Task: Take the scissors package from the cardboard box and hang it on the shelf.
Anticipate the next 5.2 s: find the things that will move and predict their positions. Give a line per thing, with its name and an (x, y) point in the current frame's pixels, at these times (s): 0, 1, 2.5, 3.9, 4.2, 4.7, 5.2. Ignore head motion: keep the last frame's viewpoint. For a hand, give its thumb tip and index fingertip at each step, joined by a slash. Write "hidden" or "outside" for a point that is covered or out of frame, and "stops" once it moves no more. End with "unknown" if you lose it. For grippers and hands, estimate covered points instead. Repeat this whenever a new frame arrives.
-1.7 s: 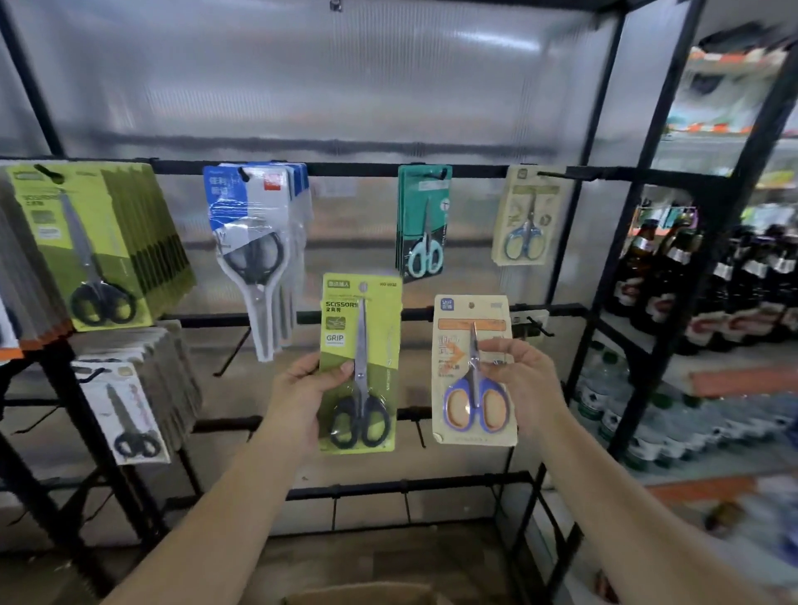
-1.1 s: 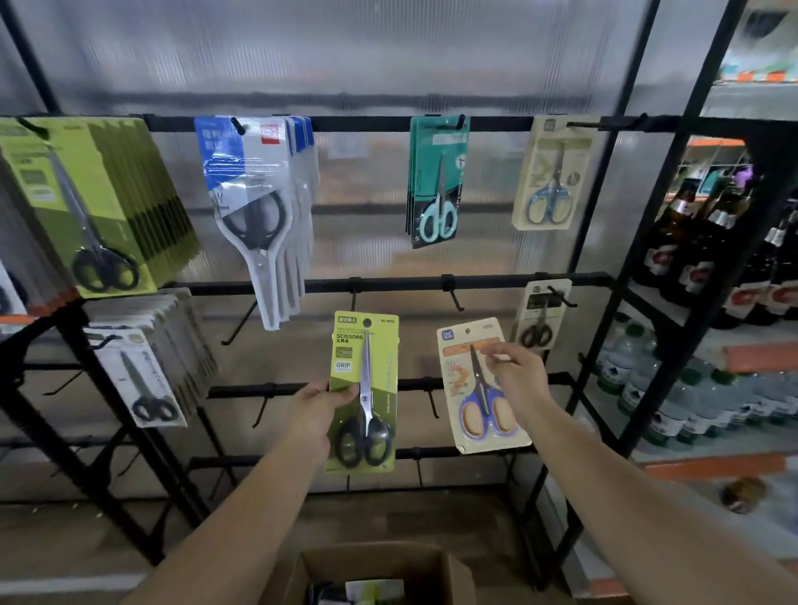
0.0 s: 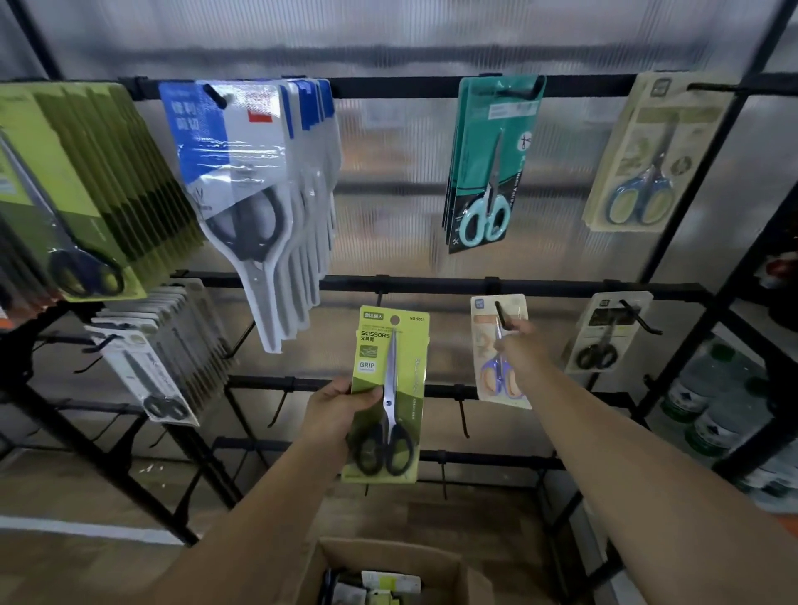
purple scissors in beige package: (501, 352) (485, 329) stops
black scissors in green package: (387, 394) (247, 391) (24, 195) stops
left hand: (381, 397)/(383, 385) (232, 409)/(222, 389) (86, 416)/(116, 405) outside outside outside outside
right hand: (495, 337)/(494, 328) (270, 393)/(264, 385) (195, 399)/(197, 399) outside outside outside outside

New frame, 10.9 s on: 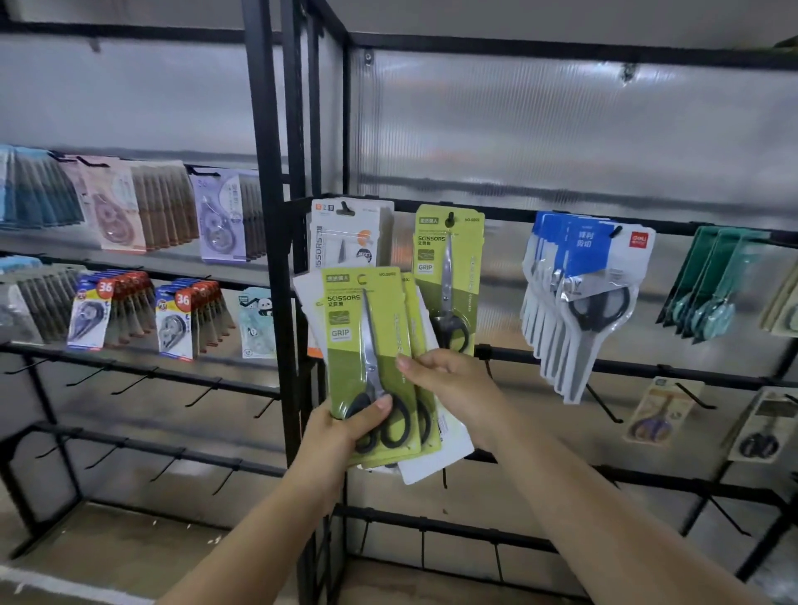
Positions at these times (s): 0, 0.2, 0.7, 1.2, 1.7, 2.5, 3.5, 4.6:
black scissors in green package: (370, 364) (390, 376) (419, 340) (398, 335) (452, 285) (462, 274) stops
black scissors in green package: (424, 343) (437, 424) (347, 338) (328, 335) (345, 360) (359, 352) (419, 366) (410, 339)
black scissors in green package: (309, 299) (326, 309) hidden hidden hidden (285, 274) (344, 327) (356, 310)
black scissors in green package: (445, 443) (452, 458) (432, 458) (406, 456) (397, 418) (405, 417) (421, 465) (427, 451)
left hand: (391, 405)/(392, 388) (409, 420)/(405, 393) (373, 369)/(414, 366) (350, 358)/(388, 358) (332, 357)/(358, 362) (345, 341)/(368, 353) (392, 390)/(411, 371) (418, 457)/(409, 342)
right hand: (395, 359)/(401, 375) (403, 382)/(424, 382) (436, 344)/(446, 351) (420, 343)/(425, 346) (470, 289)/(469, 299) (491, 354)/(481, 343) (429, 360)/(438, 341) (384, 349)/(423, 340)

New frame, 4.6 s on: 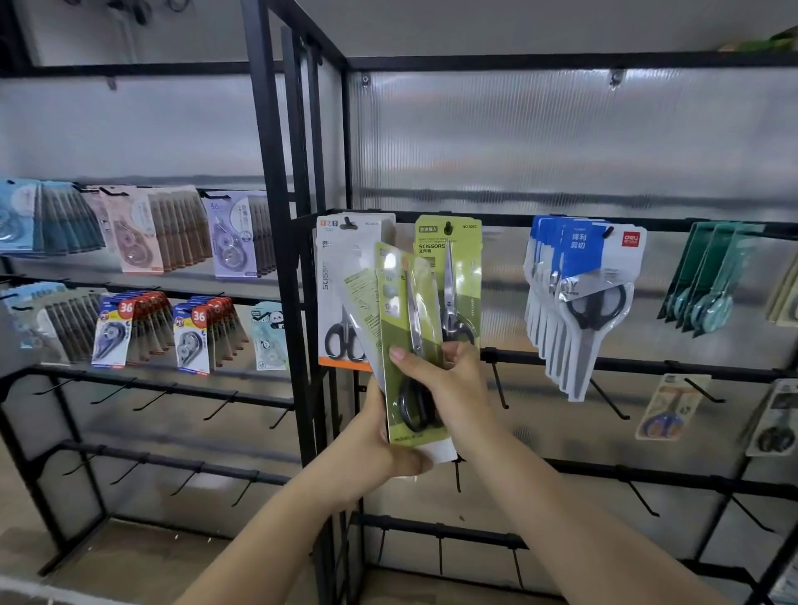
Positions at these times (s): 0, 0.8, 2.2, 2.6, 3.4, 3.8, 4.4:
black scissors in green package: (411, 343) (449, 307) (452, 246) (452, 246) (452, 246) hidden hidden
black scissors in green package: (362, 318) (324, 318) (343, 324) (404, 323) (413, 355) (452, 303) (450, 296)
black scissors in green package: (433, 449) (385, 349) (416, 354) (440, 352) (348, 372) (371, 379) (386, 377)
left hand: (425, 456)/(412, 347) (399, 436)/(381, 364) (406, 429)/(394, 369) (422, 388)/(405, 349) (376, 355)/(396, 356) (375, 362)/(391, 364) (388, 359)/(405, 363)
right hand: (388, 353)/(426, 344) (428, 321)/(475, 280) (406, 388)/(406, 357) (430, 369)/(435, 332) (387, 407)/(428, 312) (432, 334)/(479, 266) (441, 335)/(475, 284)

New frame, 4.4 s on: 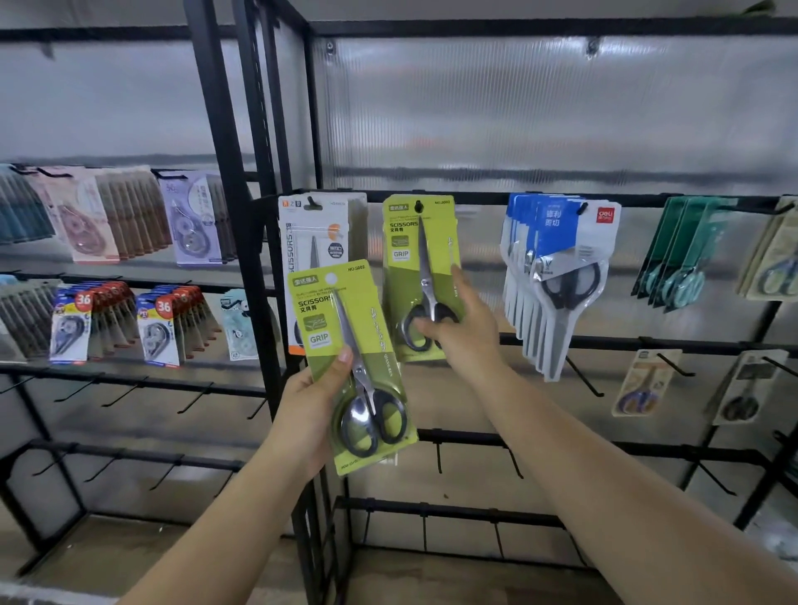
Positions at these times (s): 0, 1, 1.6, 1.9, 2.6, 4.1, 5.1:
black scissors in green package: (421, 278) (470, 284) stops
black scissors in green package: (353, 365) (416, 275) stops
left hand: (355, 346)/(374, 350) (405, 296)/(388, 263) (402, 358)/(397, 321) (423, 416)/(423, 379) (492, 583)/(487, 555) outside outside
right hand: (413, 319)/(447, 266) (430, 277)/(448, 239) (445, 318)/(449, 288) (471, 412)/(466, 375) (587, 586)/(571, 557) outside outside

